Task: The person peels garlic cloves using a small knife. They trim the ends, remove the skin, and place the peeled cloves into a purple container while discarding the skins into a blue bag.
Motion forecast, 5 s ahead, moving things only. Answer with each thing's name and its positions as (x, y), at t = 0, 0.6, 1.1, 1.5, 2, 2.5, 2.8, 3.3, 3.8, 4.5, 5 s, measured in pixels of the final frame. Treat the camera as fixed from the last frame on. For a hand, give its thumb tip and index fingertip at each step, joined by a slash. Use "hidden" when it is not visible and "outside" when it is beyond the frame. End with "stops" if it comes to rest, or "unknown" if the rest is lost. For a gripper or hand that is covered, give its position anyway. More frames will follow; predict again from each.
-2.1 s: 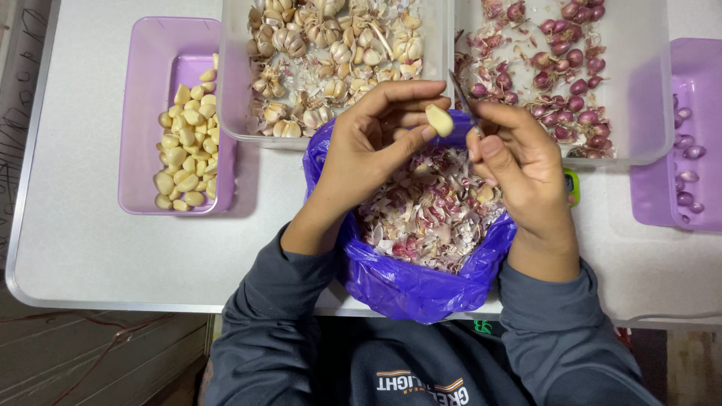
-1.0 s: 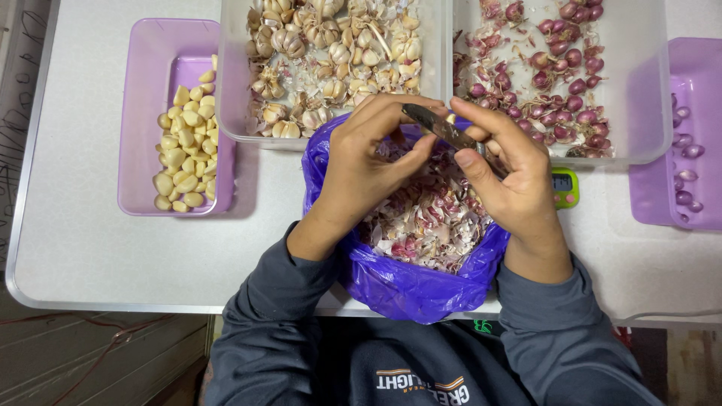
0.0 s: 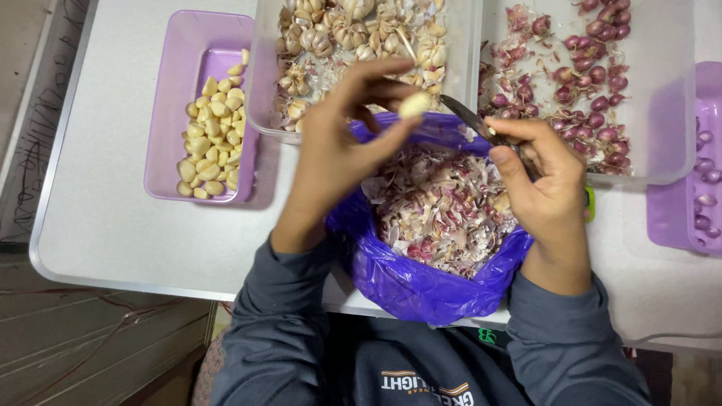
small knife: (485, 129) (466, 147) (536, 79) (526, 86) (530, 88) (523, 86) (522, 85) (563, 74) (505, 171) (498, 177) (521, 183)
peeled pale yellow garlic clove: (414, 105) (190, 152) hidden hidden hidden hidden hidden hidden hidden hidden hidden
cluster of unpeeled garlic cloves: (294, 80) (294, 80) (294, 80) (294, 80) hidden hidden hidden hidden (493, 151) (485, 165) (496, 170)
left hand: (413, 123)/(402, 67) (202, 137)/(194, 124) (212, 144)/(209, 131) (207, 116)/(203, 102) (293, 73)/(292, 67) (310, 81)/(283, 46) (300, 70)/(299, 58) (423, 127)/(443, 111) (478, 176)/(485, 149) (466, 181)/(500, 114) (472, 192)/(499, 141)
right hand: (492, 144)/(495, 123) (479, 164)/(480, 141) (532, 98)/(542, 73) (531, 99)/(531, 89) (533, 98)/(538, 91) (527, 100)/(534, 91) (526, 98)/(533, 88) (561, 88)/(560, 74) (488, 161)/(503, 138) (473, 177)/(488, 153) (489, 162)/(510, 172)

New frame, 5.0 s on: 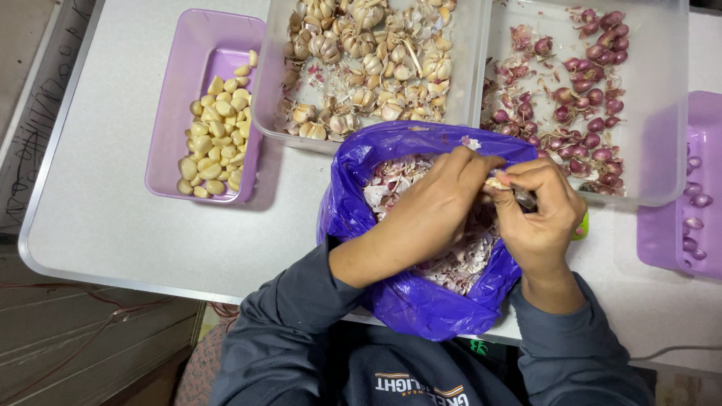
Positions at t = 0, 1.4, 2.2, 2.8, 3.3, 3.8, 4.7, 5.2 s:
small knife: (519, 196) (560, 153) (615, 133) (481, 158) (474, 164) (477, 156) (477, 166) (484, 152)
cluster of unpeeled garlic cloves: (495, 183) (462, 199) (383, 117) (455, 141) (458, 144) (463, 148) stops
left hand: (471, 203)/(499, 155) (463, 214)/(483, 186) (396, 131)/(397, 102) (462, 166)/(464, 119) (471, 174)/(468, 117) (475, 180)/(472, 122) (473, 173)/(474, 121) (477, 174)/(471, 120)
right hand: (489, 175)/(508, 185) (557, 171)/(543, 131) (583, 159)/(605, 117) (496, 186)/(495, 134) (481, 186)/(485, 133) (487, 181)/(487, 135) (482, 186)/(489, 134) (495, 174)/(492, 138)

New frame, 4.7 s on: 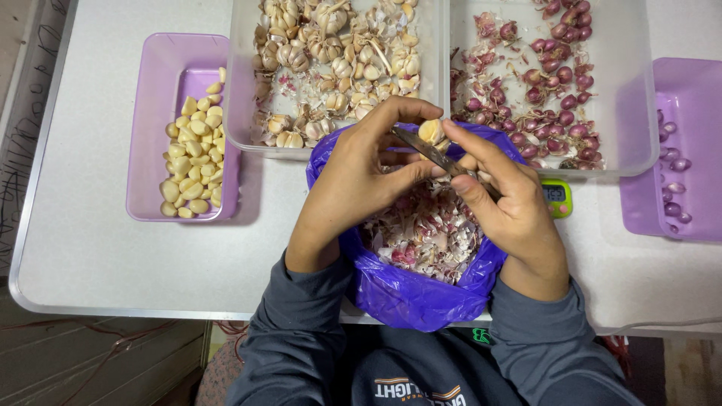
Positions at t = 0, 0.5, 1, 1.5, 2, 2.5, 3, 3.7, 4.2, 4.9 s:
small knife: (444, 161) (448, 146) (446, 146) (453, 136) (448, 158) (445, 164) (444, 171) (448, 135) (467, 126) (499, 124)
cluster of unpeeled garlic cloves: (432, 136) (430, 139) (429, 135) (431, 135) (428, 132) (428, 132) (430, 139) (429, 129) (432, 130) (468, 152)
left hand: (440, 168)/(436, 117) (444, 168)/(432, 116) (445, 162)/(430, 111) (445, 162)/(430, 113) (434, 162)/(425, 112) (430, 161)/(428, 111) (418, 160)/(437, 113) (426, 147)/(427, 102) (436, 158)/(437, 102) (451, 166)/(449, 134)
right hand: (451, 181)/(453, 128) (461, 167)/(456, 132) (456, 166)/(452, 132) (461, 157)/(456, 121) (454, 176)/(452, 139) (456, 180)/(454, 140) (457, 184)/(452, 136) (459, 156)/(449, 117) (480, 160)/(467, 111) (467, 161)/(474, 134)

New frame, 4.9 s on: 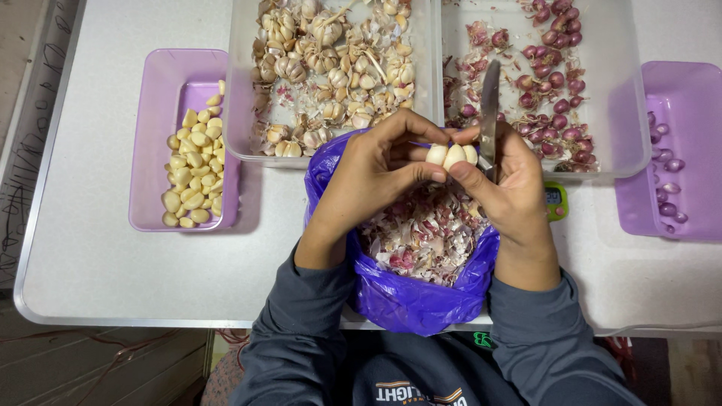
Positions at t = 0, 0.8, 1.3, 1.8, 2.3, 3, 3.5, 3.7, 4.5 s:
small knife: (487, 130) (511, 127) (453, 180) (460, 161) (439, 167) (449, 161) (449, 162) (446, 167) (446, 157)
cluster of unpeeled garlic cloves: (458, 157) (473, 158) (428, 183) (400, 180) (404, 187) (399, 189) hidden hidden hidden
single unpeeled garlic clove: (437, 156) (402, 121) (420, 133) (393, 114) (430, 129) (442, 125) (435, 136) (432, 138) (427, 137)
left hand: (442, 171)/(439, 140) (370, 98)/(409, 109) (392, 122)/(426, 116) (378, 114)/(393, 88) (423, 138)/(433, 111) (428, 148)/(440, 100) (422, 164)/(433, 120) (419, 160)/(432, 120) (426, 157)/(424, 122)
right hand: (458, 166)/(464, 139) (474, 171)/(489, 130) (426, 201)/(446, 156) (456, 185)/(459, 138) (447, 185)/(452, 133) (456, 176)/(465, 126) (454, 178)/(456, 136) (451, 181)/(452, 135) (459, 172)/(447, 142)

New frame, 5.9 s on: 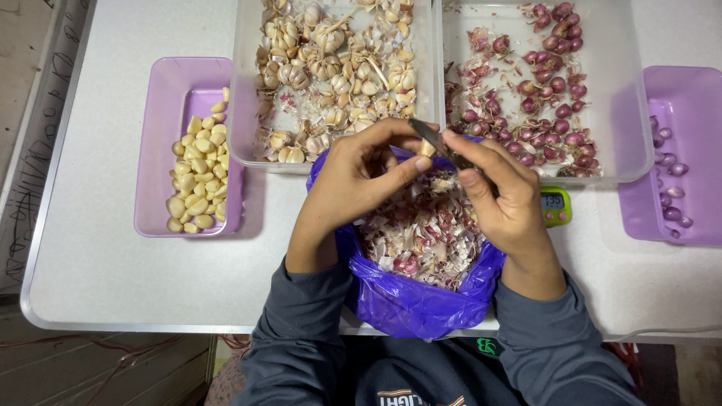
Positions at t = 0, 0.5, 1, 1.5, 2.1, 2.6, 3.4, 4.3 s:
small knife: (449, 152) (442, 167) (448, 161) (444, 162) (442, 170) (451, 156) (442, 168) (464, 143)
left hand: (425, 164)/(426, 134) (413, 170)/(429, 123) (423, 171)/(432, 128) (421, 170)/(430, 129) (417, 176)/(432, 131) (421, 173)/(438, 129) (416, 156)/(427, 131) (431, 165)/(437, 116)
right hand: (457, 169)/(453, 136) (449, 180)/(445, 140) (458, 175)/(459, 133) (456, 182)/(450, 146) (453, 187)/(450, 148) (458, 172)/(453, 139) (452, 186)/(453, 131) (471, 166)/(468, 134)

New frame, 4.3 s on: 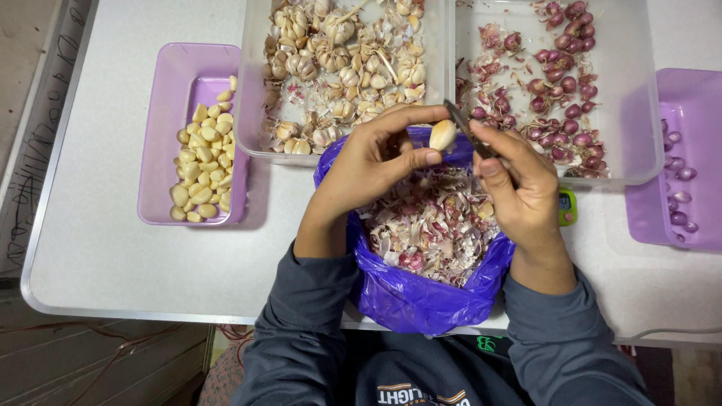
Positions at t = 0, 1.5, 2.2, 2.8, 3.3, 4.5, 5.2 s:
small knife: (474, 138) (456, 163) (447, 163) (444, 161) (449, 161) (469, 149) (480, 160)
single unpeeled garlic clove: (442, 135) (443, 139) (434, 136) (431, 134) (433, 136) (433, 148) (454, 166)
left hand: (440, 159)/(447, 109) (429, 164)/(447, 116) (416, 162)/(436, 115) (420, 162)/(430, 116) (426, 163)/(435, 116) (424, 169)/(438, 124) (439, 180)/(454, 145)
right hand: (480, 161)/(478, 128) (462, 174)/(465, 134) (455, 180)/(456, 139) (456, 173)/(448, 145) (460, 177)/(456, 141) (484, 160)/(469, 146) (445, 174)/(470, 163)

